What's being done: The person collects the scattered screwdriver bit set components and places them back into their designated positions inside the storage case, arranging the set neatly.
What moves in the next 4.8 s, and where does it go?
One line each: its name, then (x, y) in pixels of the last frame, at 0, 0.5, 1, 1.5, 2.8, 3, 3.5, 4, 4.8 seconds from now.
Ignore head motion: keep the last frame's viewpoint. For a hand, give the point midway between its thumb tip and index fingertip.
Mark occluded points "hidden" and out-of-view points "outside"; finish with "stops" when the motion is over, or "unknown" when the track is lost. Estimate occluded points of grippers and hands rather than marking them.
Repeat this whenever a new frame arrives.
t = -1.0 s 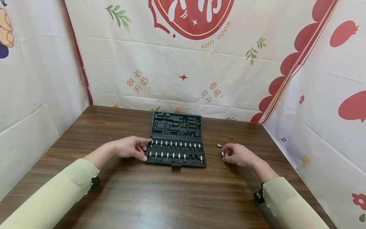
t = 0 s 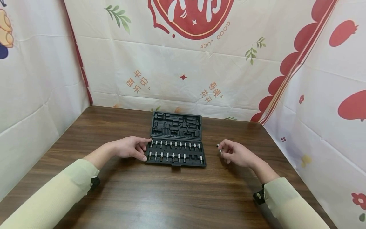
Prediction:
silver screwdriver bit socket: (221, 152) (220, 149) (217, 146) (212, 141) (195, 147) (194, 151) (191, 156) stops
right hand: (226, 153) (225, 150) (223, 148) (218, 143) (201, 149) (199, 152) (197, 157) stops

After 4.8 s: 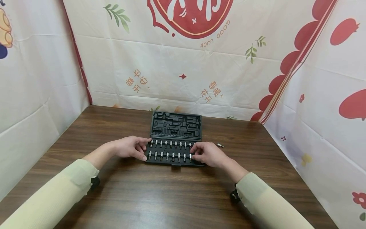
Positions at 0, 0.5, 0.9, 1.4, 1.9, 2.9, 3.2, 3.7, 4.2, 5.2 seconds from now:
right hand: (198, 156) (197, 157) (198, 157) (198, 157) (200, 155) (230, 144) (230, 145) (224, 145) (226, 147) (225, 140)

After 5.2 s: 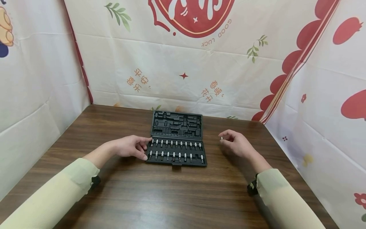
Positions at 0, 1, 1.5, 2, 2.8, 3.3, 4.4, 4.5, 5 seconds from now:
silver screwdriver bit socket: (222, 139) (215, 140) (210, 142) (201, 147) (197, 156) stops
right hand: (226, 139) (220, 138) (215, 142) (208, 148) (203, 155) (204, 156) (204, 156) (205, 153) (217, 122)

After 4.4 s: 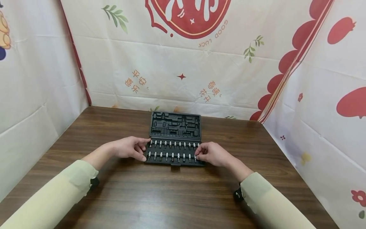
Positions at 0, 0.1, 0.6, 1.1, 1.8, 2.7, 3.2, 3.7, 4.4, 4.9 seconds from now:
left hand: (154, 149) (154, 149) (155, 149) (154, 149) (155, 149) (154, 149) (154, 149) (154, 149) (150, 140) (149, 125)
right hand: (203, 156) (203, 153) (215, 122) (212, 116) (212, 113) (210, 113) (209, 116) (209, 118) (209, 120) (209, 123)

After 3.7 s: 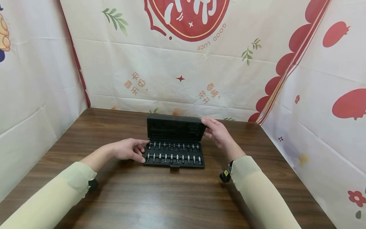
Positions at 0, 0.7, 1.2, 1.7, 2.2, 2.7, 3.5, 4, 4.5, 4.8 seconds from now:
black plastic bit storage case: (175, 142) (175, 143) (175, 144) (175, 145) (175, 146) (175, 148) stops
left hand: (153, 150) (149, 141) (148, 126) (153, 122) (156, 124) (158, 128) (159, 132) (158, 137) (159, 142) (159, 145)
right hand: (207, 120) (207, 121) (207, 124) (208, 128) (208, 131) (208, 134) (207, 135) (205, 140) (203, 144) (203, 147)

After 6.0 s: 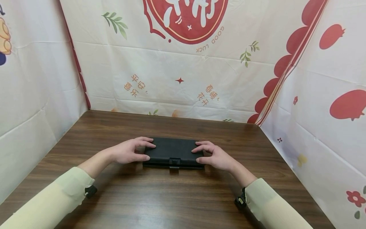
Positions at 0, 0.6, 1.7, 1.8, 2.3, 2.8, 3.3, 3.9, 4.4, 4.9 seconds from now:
right hand: (200, 156) (200, 158) (200, 159) (200, 159) (200, 159) (186, 160) (180, 159) stops

